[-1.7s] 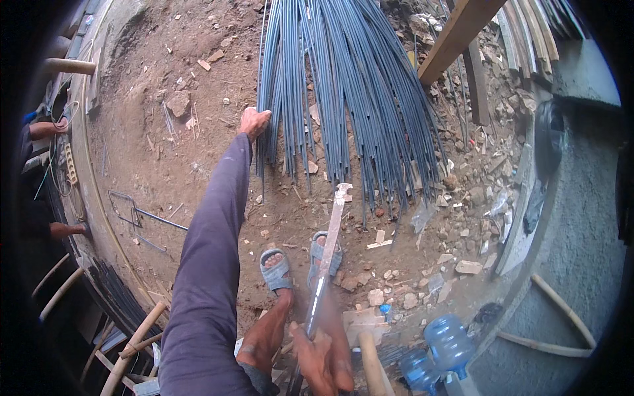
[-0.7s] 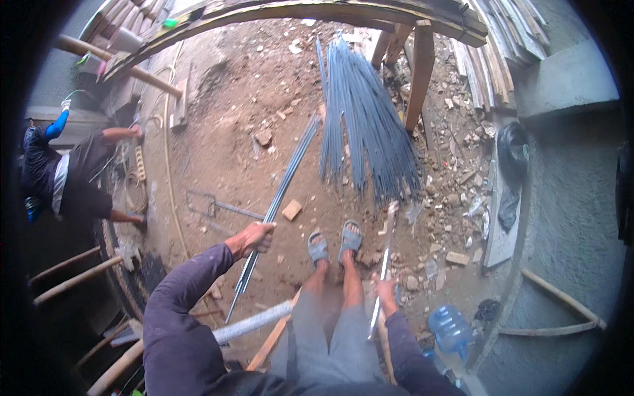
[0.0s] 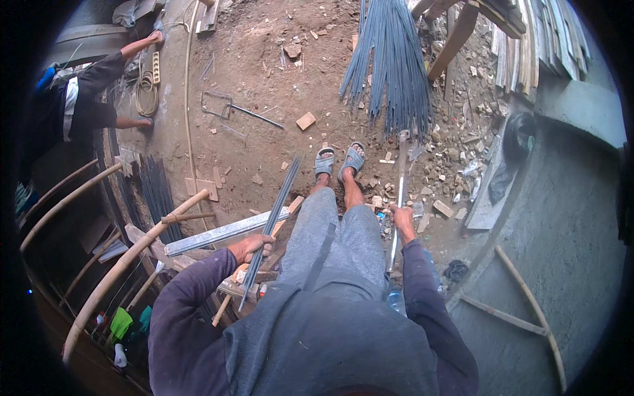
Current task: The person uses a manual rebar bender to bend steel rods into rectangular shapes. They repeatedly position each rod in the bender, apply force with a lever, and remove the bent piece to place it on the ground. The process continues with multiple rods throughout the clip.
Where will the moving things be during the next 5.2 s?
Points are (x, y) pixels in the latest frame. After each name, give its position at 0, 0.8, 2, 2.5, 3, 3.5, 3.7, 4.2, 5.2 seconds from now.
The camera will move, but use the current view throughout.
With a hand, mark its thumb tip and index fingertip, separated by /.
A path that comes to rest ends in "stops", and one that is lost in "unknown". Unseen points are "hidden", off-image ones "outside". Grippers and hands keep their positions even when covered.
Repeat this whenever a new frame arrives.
long metal rebar bending lever: (399, 203) (402, 187) (357, 263) (341, 271) (346, 290) (341, 309) (342, 310) (345, 305) (339, 304)
small bunch of steel rods: (269, 228) (271, 218) (280, 252) (286, 253) (289, 252) (290, 245) (290, 245) (287, 236) (285, 249)
left hand: (273, 239)/(268, 241) (256, 252)/(251, 249) (249, 281)/(248, 279) (261, 279)/(259, 277) (268, 273)/(266, 271) (275, 263)/(273, 263) (279, 262)/(276, 260) (270, 251)/(268, 250) (279, 266)/(278, 264)
right hand: (391, 204)/(391, 213) (400, 200)/(410, 207) (351, 272)/(359, 275) (338, 285)/(346, 288) (341, 300)/(347, 304) (335, 315)/(341, 317) (337, 317)/(343, 319) (340, 314)/(346, 317) (334, 313)/(341, 314)

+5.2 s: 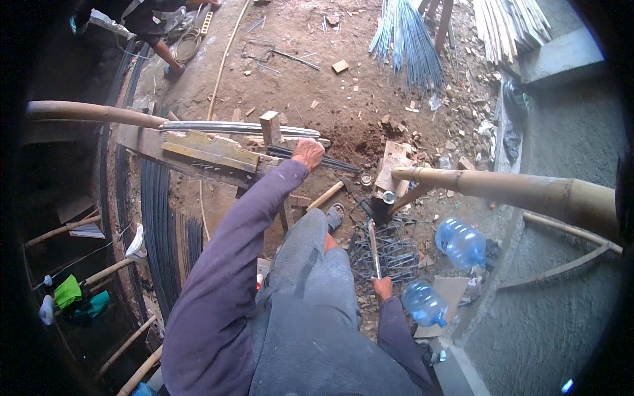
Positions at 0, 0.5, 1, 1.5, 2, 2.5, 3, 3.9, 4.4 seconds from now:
long metal rebar bending lever: (377, 265) (381, 258) (375, 240) (337, 257) (310, 287) (322, 273) (316, 265) (329, 251) (346, 163)
single steel rod: hidden (260, 162) (231, 159) (196, 145) (187, 153) (194, 153) (190, 155) (198, 158) (210, 166)
left hand: (313, 152)/(311, 150) (216, 179)/(211, 157) (201, 176)/(207, 171) (174, 152)/(179, 144) (177, 152)/(183, 150) (178, 154)/(186, 150) (179, 157)/(184, 149) (169, 144)/(169, 144) (169, 147)/(170, 153)
right hand: (371, 278)/(380, 284) (373, 266)/(383, 269) (368, 257)/(376, 260) (324, 273)/(329, 282) (296, 298)/(298, 306) (307, 294)/(310, 301) (300, 290)/(309, 297) (309, 289)/(319, 297) (382, 156)/(378, 153)

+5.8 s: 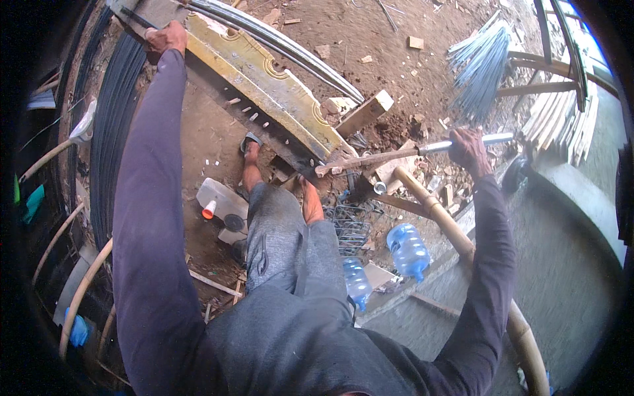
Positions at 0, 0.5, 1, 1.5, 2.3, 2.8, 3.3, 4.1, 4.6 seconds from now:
long metal rebar bending lever: (416, 151) (410, 166) (361, 218) (316, 226) (381, 224) (408, 228) (483, 253) (431, 219) (433, 215)
single steel rod: (220, 84) (218, 87) (220, 75) (231, 54) (234, 91) (162, 177) hidden (327, 154) (345, 153)
left hand: (170, 25)/(162, 33) (167, 24)/(160, 29) (175, 22)/(158, 26) (185, 10)/(178, 12) (309, 151)/(303, 144) (327, 39)/outside unknown
right hand: (451, 139)/(454, 139) (439, 160)/(447, 164) (384, 231)/(386, 241) (311, 254)/(314, 256) (369, 247)/(373, 250) (386, 251)/(388, 249) (425, 267)/(441, 251) (407, 244)/(414, 235) (414, 240)/(419, 232)

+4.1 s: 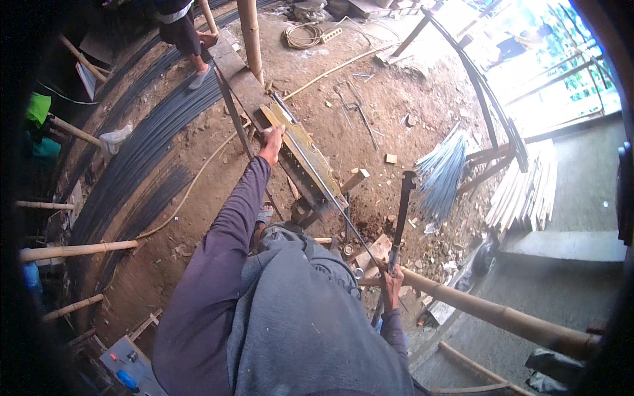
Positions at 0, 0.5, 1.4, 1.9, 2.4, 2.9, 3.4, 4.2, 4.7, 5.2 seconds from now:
long metal rebar bending lever: (396, 247) (398, 248) (390, 254) (399, 213) (389, 196) (385, 193) (385, 209) (372, 248) (336, 273) (341, 266)
single steel rod: (332, 198) (338, 215) (331, 216) (334, 216) (333, 218) (332, 218) (332, 218) (319, 214) (318, 216) (314, 217)
left hand: (283, 126)/(284, 129) (281, 154)/(281, 153) (285, 159)/(286, 156) (290, 160)/(287, 158) (286, 163)/(285, 160) (285, 167)/(284, 160) (285, 160)/(284, 160) (289, 159)/(285, 155) (286, 178)/(283, 166) (239, 274)/(232, 279)
right hand: (381, 266)/(386, 263) (386, 267)/(390, 264) (384, 271)/(386, 271) (408, 218)/(411, 217) (405, 188)/(407, 187) (402, 186)/(403, 185) (402, 204)/(403, 203) (401, 262)/(403, 261) (338, 303)/(340, 304) (346, 300)/(351, 301)

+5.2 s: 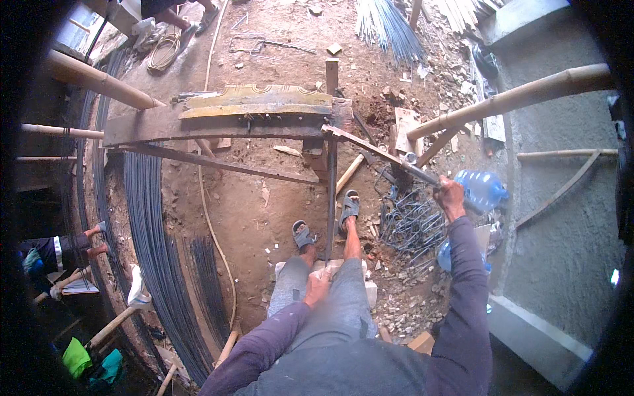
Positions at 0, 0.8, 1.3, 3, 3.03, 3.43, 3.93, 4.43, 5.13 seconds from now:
long metal rebar bending lever: (401, 163) (398, 168) (376, 185) (421, 57) (424, 57) (396, 69) (376, 82) (370, 90) (378, 103)
single steel rod: (332, 148) (331, 144) (327, 175) (314, 88) (322, 91) (328, 104) (331, 114) (331, 118) (336, 126)
left hand: (328, 268)/(328, 278) (324, 273)/(326, 279) (327, 317)/(329, 312) (376, 191)/(366, 183) (345, 193)/(328, 186) (245, 155)/(243, 154) (263, 156)/(269, 165) (265, 157)/(271, 163) (269, 143)/(277, 151)
right hand: (436, 187)/(441, 184) (432, 202)/(435, 196) (369, 235)/(376, 238) (418, 127)/(409, 126) (426, 125)/(417, 121) (417, 115)/(410, 111) (394, 119)/(397, 122) (394, 125)/(401, 128) (398, 132)/(399, 125)

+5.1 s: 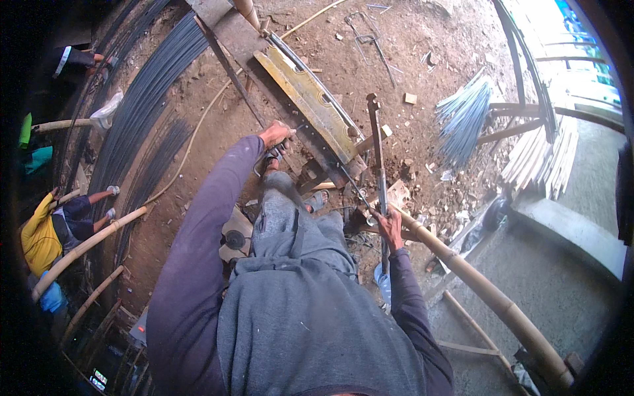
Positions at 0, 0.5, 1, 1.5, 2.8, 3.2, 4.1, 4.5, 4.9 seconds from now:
long metal rebar bending lever: (382, 183) (379, 183) (379, 179) (398, 176) (408, 149) (407, 148) (400, 182) (365, 232) (346, 236)
right hand: (372, 213)/(378, 209) (368, 209)/(371, 209) (371, 211)/(377, 214) (399, 206)/(403, 203) (436, 142)/(437, 140) (434, 139)/(435, 136) (428, 188)/(429, 186) (375, 250)/(377, 254) (344, 265)/(348, 265)

